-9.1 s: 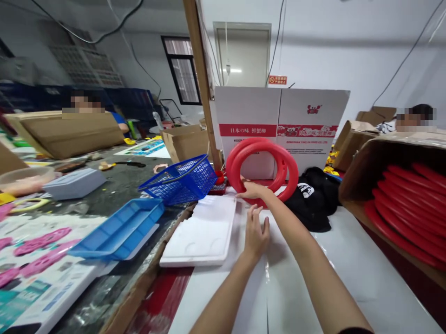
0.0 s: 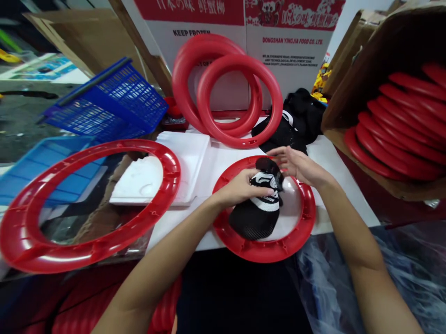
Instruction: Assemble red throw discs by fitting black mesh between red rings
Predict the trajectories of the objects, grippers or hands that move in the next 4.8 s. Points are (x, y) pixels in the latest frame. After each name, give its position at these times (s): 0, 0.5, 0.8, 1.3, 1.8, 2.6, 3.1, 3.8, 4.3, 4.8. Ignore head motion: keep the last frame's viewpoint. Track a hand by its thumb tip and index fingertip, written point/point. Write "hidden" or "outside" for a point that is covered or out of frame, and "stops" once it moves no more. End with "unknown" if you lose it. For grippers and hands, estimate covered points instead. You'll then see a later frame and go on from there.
red plastic ring half: (264, 208) (264, 208) (264, 208) (261, 210) (259, 211) (255, 210) (254, 210) (254, 209) (256, 210) (242, 212)
black mesh with Throw Ball logo: (259, 201) (258, 203) (272, 201) (262, 200) (263, 206) (258, 205) (258, 203) (257, 201) (258, 199) (256, 195)
left hand: (276, 192)/(274, 183) (266, 181)/(254, 193) (259, 177)/(240, 183) (252, 203)/(254, 192) (261, 189)/(261, 186) (249, 175)/(246, 171) (251, 163)/(252, 165) (250, 163)/(254, 165) (250, 165)/(254, 165) (267, 223)/(267, 219)
right hand: (279, 156)/(269, 157) (282, 192)/(272, 188) (293, 192)/(292, 193) (284, 175)/(285, 173) (272, 184)/(268, 182) (258, 167)/(259, 170) (257, 161)/(256, 164) (257, 159)/(257, 164) (257, 161)/(257, 164) (275, 225)/(272, 227)

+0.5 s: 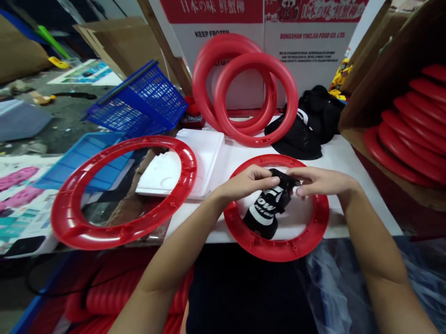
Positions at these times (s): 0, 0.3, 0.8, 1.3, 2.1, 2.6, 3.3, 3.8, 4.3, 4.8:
red plastic ring half: (277, 207) (277, 207) (272, 209) (270, 209) (266, 208) (265, 208) (265, 207) (267, 208) (256, 209) (256, 209)
black mesh with Throw Ball logo: (270, 201) (284, 200) (273, 198) (274, 205) (268, 203) (268, 201) (268, 200) (269, 198) (267, 193) (263, 181)
left hand: (279, 180)/(266, 190) (272, 175)/(253, 180) (263, 200)/(265, 191) (273, 187)/(273, 184) (261, 173)/(258, 169) (263, 161)/(264, 163) (262, 161)/(265, 163) (262, 163)/(265, 163) (277, 222)/(278, 217) (275, 206)/(276, 201)
right hand: (295, 192)/(284, 187) (307, 192)/(305, 193) (296, 175)/(297, 172) (283, 183)/(280, 181) (270, 165)/(271, 169) (269, 159)/(268, 163) (269, 157)/(268, 162) (269, 159)/(268, 162) (286, 224)/(283, 226) (282, 197)/(275, 191)

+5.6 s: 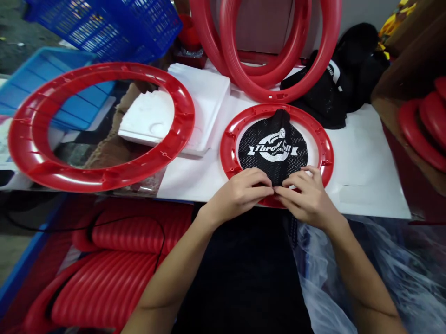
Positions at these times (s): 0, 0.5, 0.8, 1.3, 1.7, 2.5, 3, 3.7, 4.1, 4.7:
red plastic ring half: (277, 156) (274, 155) (271, 160) (267, 163) (259, 235) (254, 209) (256, 208) (255, 228) (257, 226) (282, 168)
black mesh with Throw Ball logo: (273, 150) (273, 151) (273, 154) (272, 155) (264, 206) (264, 192) (264, 194) (263, 195) (263, 194) (278, 173)
left hand: (266, 194)/(276, 195) (268, 194)/(274, 196) (268, 195)/(273, 199) (264, 187)/(266, 190) (261, 177)/(262, 175) (266, 158)/(268, 159) (264, 159)/(268, 160) (261, 158)/(267, 159) (262, 158)/(267, 163) (260, 204)/(247, 207)
right hand: (286, 194)/(275, 192) (289, 198)/(275, 199) (286, 207)/(273, 210) (276, 211)/(271, 216) (269, 210)/(261, 210) (273, 157)/(275, 161) (275, 157)/(276, 161) (276, 156)/(280, 160) (276, 157)/(277, 160) (297, 156)/(294, 151)

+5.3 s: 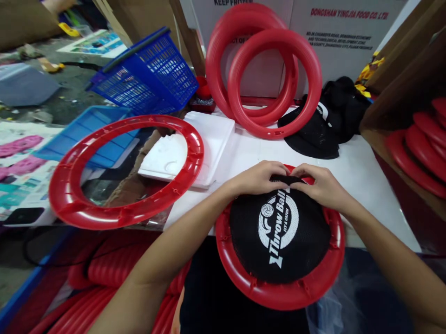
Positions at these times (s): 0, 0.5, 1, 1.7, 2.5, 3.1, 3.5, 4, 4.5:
red plastic ring half: (279, 236) (279, 235) (279, 235) (291, 227) (287, 248) (286, 252) stops
black mesh with Throw Ball logo: (279, 229) (279, 224) (279, 224) (291, 219) (287, 233) (286, 237) stops
left hand: (289, 187)/(293, 186) (284, 174)/(291, 174) (282, 173)/(291, 178) (276, 205)/(269, 184) (261, 185)/(262, 184) (262, 185)/(261, 187) (257, 186)/(258, 187) (262, 188)/(269, 189) (263, 184)/(267, 183)
right hand: (293, 183)/(292, 179) (295, 171)/(291, 172) (296, 170)/(289, 172) (291, 191)/(280, 181) (301, 181)/(300, 186) (293, 182)/(294, 186) (288, 178)/(289, 183) (286, 181)/(284, 183) (286, 180)/(284, 183)

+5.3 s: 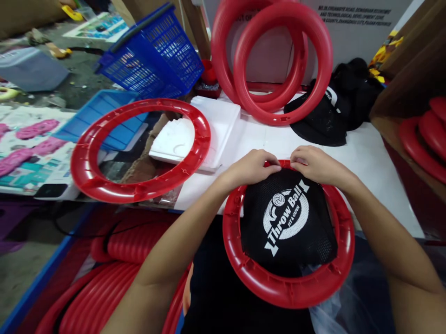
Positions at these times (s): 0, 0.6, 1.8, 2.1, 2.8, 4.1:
red plastic ring half: (289, 233) (285, 229) (282, 223) (283, 223) (282, 225) (279, 228)
black mesh with Throw Ball logo: (287, 220) (284, 216) (279, 212) (278, 212) (277, 213) (275, 216)
left hand: (276, 167)/(280, 170) (278, 167)/(278, 167) (269, 163)/(272, 163) (269, 163)/(271, 161) (270, 163)/(274, 165) (281, 164)/(285, 162)
right hand: (291, 164)/(289, 168) (284, 161)/(280, 164) (304, 169)/(307, 171) (306, 164)/(306, 169) (291, 164)/(293, 169) (292, 167)/(295, 171)

